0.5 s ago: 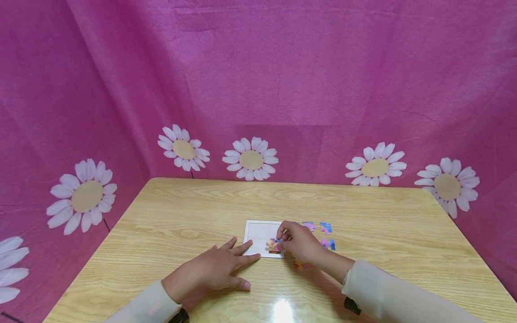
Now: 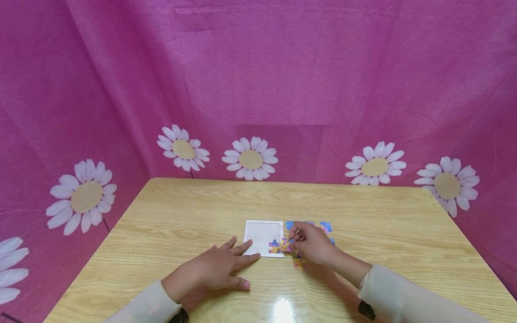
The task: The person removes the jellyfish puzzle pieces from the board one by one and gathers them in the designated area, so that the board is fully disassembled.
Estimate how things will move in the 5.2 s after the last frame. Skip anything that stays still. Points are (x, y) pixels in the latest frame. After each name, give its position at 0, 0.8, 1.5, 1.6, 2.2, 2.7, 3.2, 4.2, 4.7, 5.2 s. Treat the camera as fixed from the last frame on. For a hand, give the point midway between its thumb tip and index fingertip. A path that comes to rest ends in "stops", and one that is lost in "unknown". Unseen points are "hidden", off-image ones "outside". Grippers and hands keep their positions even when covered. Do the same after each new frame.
yellow and pink puzzle edge piece: (288, 245) (308, 253) (315, 261) stops
right hand: (292, 240) (313, 248) (320, 256) (319, 256) (320, 256) (319, 257) (319, 254) (285, 240) (280, 241) (277, 239)

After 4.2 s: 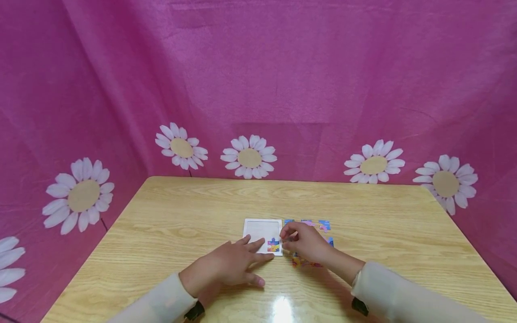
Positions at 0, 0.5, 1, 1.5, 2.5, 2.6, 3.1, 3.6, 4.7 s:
blue, pink and yellow puzzle corner piece: (273, 246) (273, 246) (274, 244) (274, 244) (286, 245) (289, 246) (306, 249) (325, 255) (332, 260)
right hand: (284, 239) (278, 240) (276, 238) (276, 238) (288, 237) (291, 238) (307, 240) (323, 246) (330, 252)

